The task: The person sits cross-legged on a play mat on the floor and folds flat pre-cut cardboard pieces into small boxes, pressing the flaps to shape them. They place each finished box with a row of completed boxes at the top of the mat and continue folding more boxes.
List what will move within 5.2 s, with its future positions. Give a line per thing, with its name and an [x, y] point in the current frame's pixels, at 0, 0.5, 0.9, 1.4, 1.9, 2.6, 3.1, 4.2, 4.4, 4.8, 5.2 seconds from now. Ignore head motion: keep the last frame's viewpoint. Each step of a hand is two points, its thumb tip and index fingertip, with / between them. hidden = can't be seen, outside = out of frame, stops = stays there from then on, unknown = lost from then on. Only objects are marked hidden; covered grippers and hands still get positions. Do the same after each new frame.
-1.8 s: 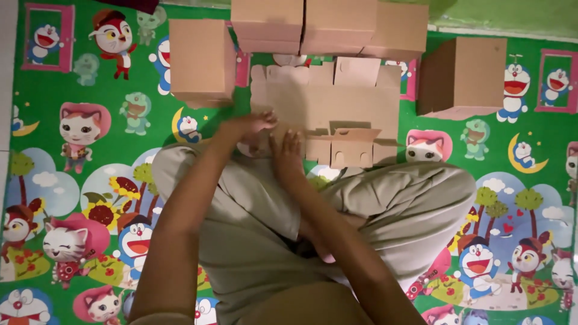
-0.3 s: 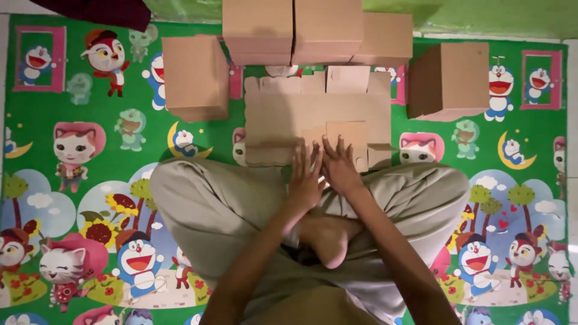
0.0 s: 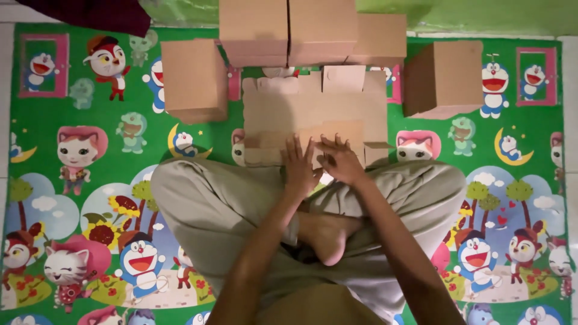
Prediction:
left hand: [322, 171]/[312, 139] [333, 171]/[319, 142] [335, 92]/[336, 69] [335, 115]/[336, 93] [335, 136]/[333, 113] [330, 140]/[330, 116] [331, 140]/[332, 119] [292, 125]/[304, 104] [298, 131]/[301, 108] [302, 136]/[302, 109] [288, 146]/[290, 117]
right hand: [321, 160]/[314, 144] [366, 149]/[366, 143] [373, 112]/[368, 74] [373, 122]/[379, 80] [359, 117]/[365, 91] [367, 112]/[365, 93] [340, 120]/[339, 94] [336, 125]/[322, 102] [324, 122]/[319, 96] [315, 121]/[301, 95] [292, 125]/[292, 100]

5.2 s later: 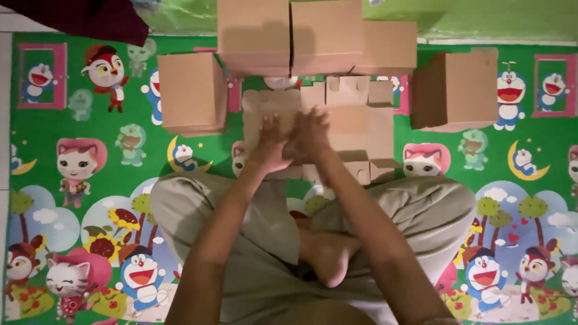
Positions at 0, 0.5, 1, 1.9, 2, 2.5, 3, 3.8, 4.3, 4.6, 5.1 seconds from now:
brown pre-cut cardboard box blank: [318, 132] [314, 131] [312, 130] [316, 132] [316, 140] [319, 145] [333, 144] [317, 192] [323, 192] [397, 132] [307, 125]
left hand: [292, 159]/[294, 129] [250, 116]/[250, 94] [249, 146]/[253, 127] [252, 144]/[260, 126] [268, 144]/[276, 127] [373, 174]/[392, 168] [348, 185]/[358, 171] [358, 234]/[357, 228] [380, 240]/[370, 223] [385, 234]/[420, 248] [313, 199]/[320, 180]
right hand: [296, 137]/[296, 112] [281, 124]/[262, 109] [283, 141]/[264, 111] [280, 133]/[266, 114] [298, 136]/[304, 123] [362, 177]/[374, 176] [369, 206]/[372, 211] [360, 224]/[364, 223] [368, 232]/[371, 228] [444, 196]/[423, 182] [364, 175]/[370, 168]

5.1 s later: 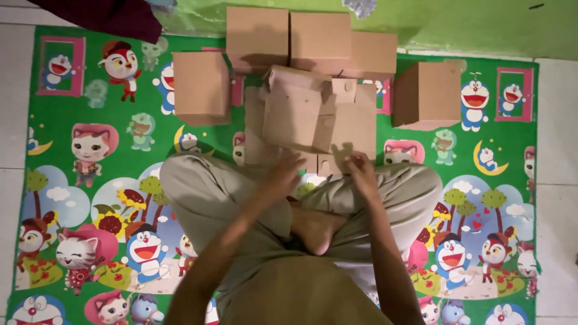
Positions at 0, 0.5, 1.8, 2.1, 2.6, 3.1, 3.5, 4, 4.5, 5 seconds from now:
brown pre-cut cardboard box blank: [296, 110] [291, 115] [300, 122] [297, 124] [295, 123] [294, 125] stops
left hand: [300, 176]/[306, 158] [318, 167]/[314, 167] [326, 172]/[320, 161] [322, 170]/[318, 162] [321, 170]/[321, 163] [314, 170]/[315, 160] [270, 168]/[269, 166] [314, 155]/[287, 108] [356, 173]/[332, 88] [231, 132]/[214, 94]
right hand: [345, 157]/[350, 153] [330, 158]/[331, 157] [323, 168]/[324, 171] [322, 169]/[324, 172] [326, 170]/[327, 168] [318, 170]/[323, 166] [321, 172]/[325, 171] [326, 171]/[326, 168] [330, 169]/[330, 169] [323, 172]/[327, 166]

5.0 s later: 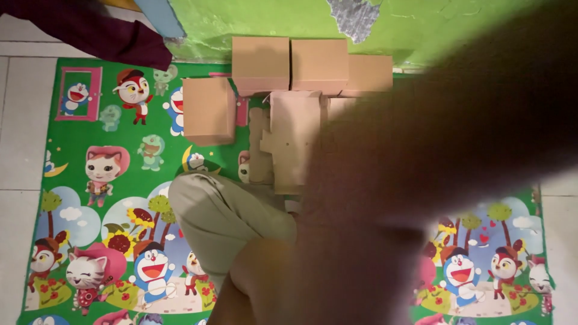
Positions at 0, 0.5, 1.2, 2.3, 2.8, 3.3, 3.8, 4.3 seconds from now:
brown pre-cut cardboard box blank: [294, 144] hidden hidden [294, 146] [294, 147] [295, 158] [294, 160] [299, 159]
left hand: [232, 148]/[216, 113] [226, 170]/[215, 143] [333, 148]/[327, 114] [323, 137]/[306, 124] [320, 144]/[316, 138] [320, 178]/[317, 170] [320, 175]/[314, 168] [320, 183]/[318, 170]
right hand: [324, 186]/[328, 180] [335, 194]/[339, 188] [328, 191]/[333, 187] [325, 173]/[328, 173] [329, 171]/[330, 170] [323, 170]/[325, 172] [318, 178]/[323, 176] [320, 172]/[323, 172]

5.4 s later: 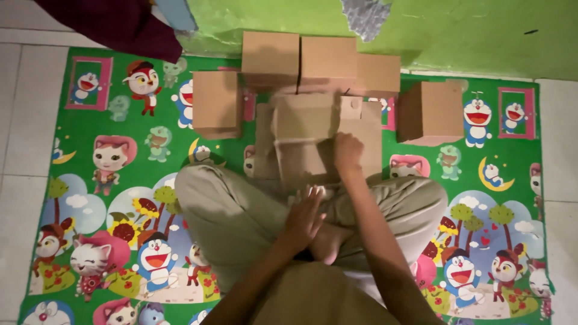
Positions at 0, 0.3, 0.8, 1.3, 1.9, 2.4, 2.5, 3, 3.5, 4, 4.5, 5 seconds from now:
brown pre-cut cardboard box blank: [305, 142] [301, 160] [308, 161] [303, 158] [303, 153] [305, 154] [306, 154] [306, 148] [310, 151] [314, 147] [316, 137] [321, 159]
left hand: [323, 214]/[321, 191] [301, 203]/[306, 194] [316, 189]/[314, 183] [308, 184]/[305, 184] [316, 173]/[320, 171] [321, 173]/[325, 166] [322, 174]/[327, 167] [322, 178]/[320, 163] [326, 171]/[323, 178] [325, 171]/[322, 172] [324, 173]/[317, 158] [291, 162]/[270, 155]
right hand: [346, 148]/[342, 145] [318, 143]/[325, 128] [310, 181]/[319, 189] [334, 183]/[336, 184] [324, 177]/[324, 178] [326, 175]/[326, 176] [328, 176]/[327, 176] [339, 176]/[340, 170] [343, 174]/[346, 175] [353, 181]/[353, 184] [334, 175]/[338, 177] [366, 150]/[369, 142]

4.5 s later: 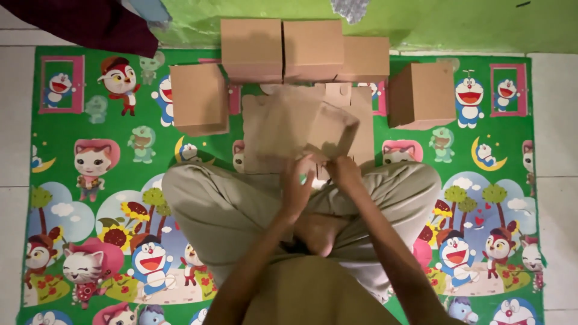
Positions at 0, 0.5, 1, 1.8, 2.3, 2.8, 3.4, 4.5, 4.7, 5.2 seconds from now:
brown pre-cut cardboard box blank: [307, 128] [313, 151] [309, 147] [302, 160] [302, 162] [300, 161] [296, 161] [303, 142] [303, 142] [310, 145]
left hand: [316, 164]/[309, 150] [283, 155]/[261, 150] [307, 126]/[304, 132] [320, 149]/[317, 143] [322, 149]/[317, 143] [321, 149]/[313, 141] [325, 152]/[319, 152] [274, 170]/[270, 156] [279, 173]/[277, 167] [303, 201]/[303, 192]
right hand: [328, 165]/[332, 167] [358, 139]/[360, 130] [346, 129]/[346, 124] [327, 142]/[327, 139] [327, 143]/[327, 142] [325, 148]/[324, 144] [322, 158]/[326, 151] [294, 145]/[299, 136] [309, 176]/[314, 187] [304, 194]/[306, 197]

